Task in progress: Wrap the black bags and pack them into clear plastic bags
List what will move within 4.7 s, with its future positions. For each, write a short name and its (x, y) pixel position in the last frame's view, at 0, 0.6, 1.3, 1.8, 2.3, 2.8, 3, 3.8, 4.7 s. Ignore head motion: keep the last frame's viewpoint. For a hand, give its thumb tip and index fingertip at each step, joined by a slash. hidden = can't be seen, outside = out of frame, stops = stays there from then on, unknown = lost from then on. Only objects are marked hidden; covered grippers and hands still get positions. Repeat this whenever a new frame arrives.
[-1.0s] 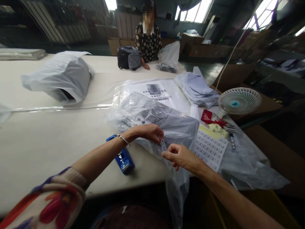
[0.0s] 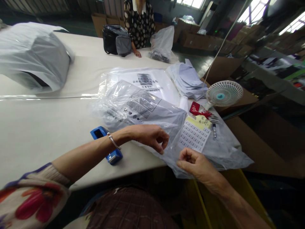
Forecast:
wrapped bag in clear printed plastic bag: (145, 113) (149, 116) (151, 116) (151, 116) (146, 114) (144, 110) (145, 110) (144, 109) (141, 108)
blue tape dispenser: (107, 146) (107, 146) (107, 146) (107, 146) (110, 155) (125, 152) stops
left hand: (161, 153)/(162, 151) (141, 129)/(138, 129) (154, 131)/(151, 128) (156, 127)/(155, 126) (157, 125)/(159, 124) (159, 122)/(162, 122) (159, 122)/(162, 122) (159, 123)/(160, 123) (159, 122)/(164, 121)
right hand: (177, 164)/(182, 164) (184, 150)/(185, 152) (177, 147)/(178, 148) (154, 181)/(155, 180) (113, 166)/(118, 155) (124, 166)/(125, 166) (124, 164)/(125, 166) (127, 182)/(127, 188) unknown

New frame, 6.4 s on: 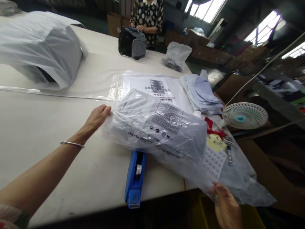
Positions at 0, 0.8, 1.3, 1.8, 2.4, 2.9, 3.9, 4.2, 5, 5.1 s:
wrapped bag in clear printed plastic bag: (158, 126) (162, 129) (155, 129) (154, 122) (153, 120) (152, 121) (149, 122) (151, 123) stops
strip of clear tape: hidden hidden hidden hidden hidden (137, 184) hidden hidden (146, 124) (148, 120)
left hand: (110, 108)/(109, 114) (121, 108)/(119, 112) (110, 108)/(110, 114) (110, 118)/(114, 115) (142, 127)/(143, 125) (142, 125)/(142, 126) (145, 129)/(146, 125) (146, 131)/(146, 128) stops
right hand: (215, 182)/(212, 184) (193, 142)/(190, 140) unknown

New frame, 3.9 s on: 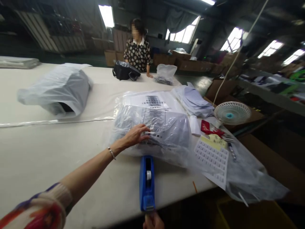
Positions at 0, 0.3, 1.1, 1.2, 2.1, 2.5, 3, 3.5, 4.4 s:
sheet of barcode labels: (211, 160) (211, 160) (211, 160) (211, 160) (212, 155) (212, 153) (205, 152) (212, 162) (210, 161)
left hand: (149, 137)/(149, 134) (149, 139)/(149, 136) (149, 138)/(149, 137) (149, 137)/(149, 137) (214, 170)/(223, 170) (235, 178)/(237, 179) (223, 170)/(218, 173) (220, 166)/(217, 165) (227, 171)/(220, 166)

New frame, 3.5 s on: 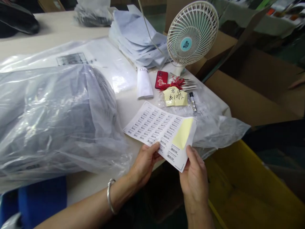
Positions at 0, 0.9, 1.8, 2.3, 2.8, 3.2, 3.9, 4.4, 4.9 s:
sheet of barcode labels: (161, 132) (159, 132) (158, 131) (158, 131) (149, 125) (150, 128) (158, 120) (156, 121) (159, 124)
left hand: (161, 143)/(163, 138) (169, 149)/(166, 138) (170, 153)/(169, 140) (171, 152)/(170, 140) (168, 148)/(167, 139) (165, 145)/(161, 141) (166, 127)/(166, 124) (163, 126)/(165, 124) (158, 126)/(160, 127)
right hand: (189, 146)/(183, 142) (181, 145)/(180, 144) (180, 144)/(178, 144) (182, 147)/(184, 145) (167, 148)/(169, 137) (168, 147)/(169, 143) (171, 141)/(171, 143) (173, 142)/(171, 145) (185, 133)/(185, 133)

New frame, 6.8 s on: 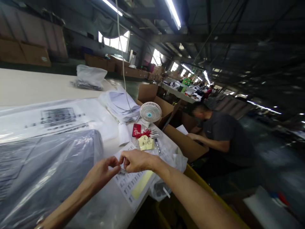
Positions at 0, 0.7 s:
small barcode sticker: (121, 165) (136, 159)
left hand: (120, 166)/(116, 170) (130, 159)/(127, 163)
right hand: (128, 171)/(121, 165) (140, 162)/(140, 151)

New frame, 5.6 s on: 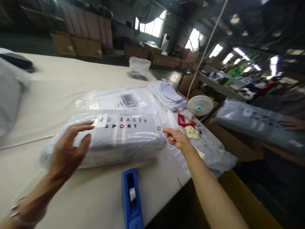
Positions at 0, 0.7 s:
small barcode sticker: (160, 129) (151, 135)
left hand: (95, 134)/(95, 127) (149, 145)/(152, 136)
right hand: (160, 129)/(163, 132) (154, 132)/(157, 136)

